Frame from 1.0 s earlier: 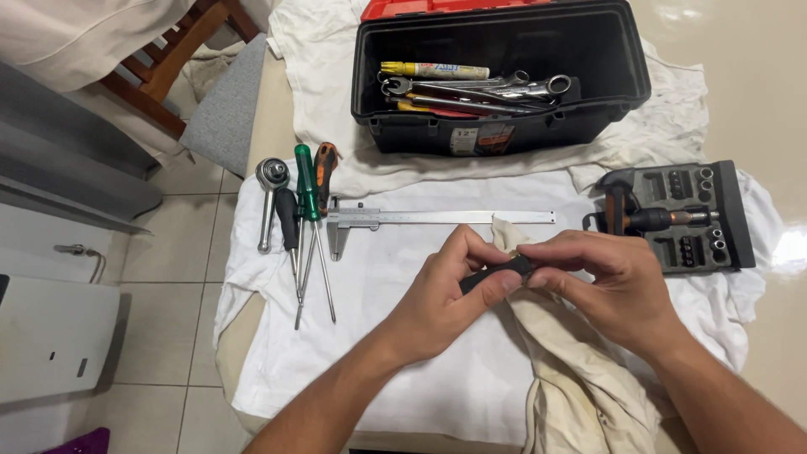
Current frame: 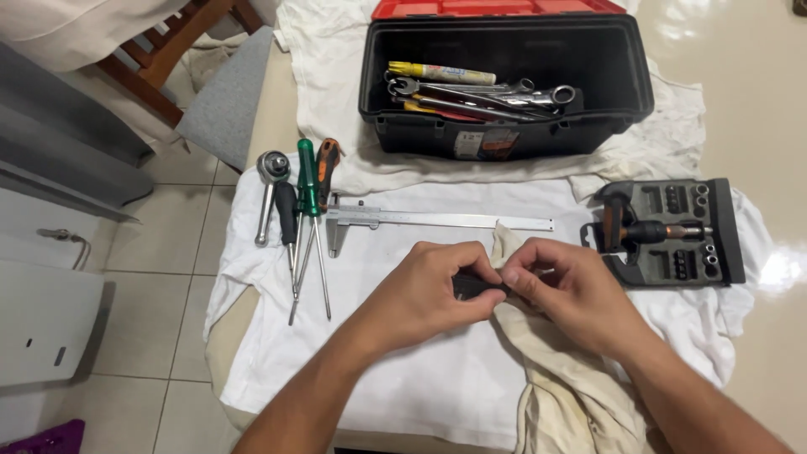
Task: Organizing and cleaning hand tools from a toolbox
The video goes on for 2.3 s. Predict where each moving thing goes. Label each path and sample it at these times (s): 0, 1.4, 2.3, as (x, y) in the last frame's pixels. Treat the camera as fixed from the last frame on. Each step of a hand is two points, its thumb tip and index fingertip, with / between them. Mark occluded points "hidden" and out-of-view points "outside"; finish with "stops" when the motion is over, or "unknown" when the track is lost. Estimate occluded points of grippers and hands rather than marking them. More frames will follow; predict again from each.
black bit holder: (479, 285) (406, 203) (286, 171)
steel vernier caliper: (429, 219) (429, 219) (447, 200)
left hand: (497, 296)/(493, 286) (422, 197)/(419, 190) (287, 160)/(286, 157)
right hand: (505, 275)/(506, 283) (524, 250)/(515, 235) (578, 222)/(583, 221)

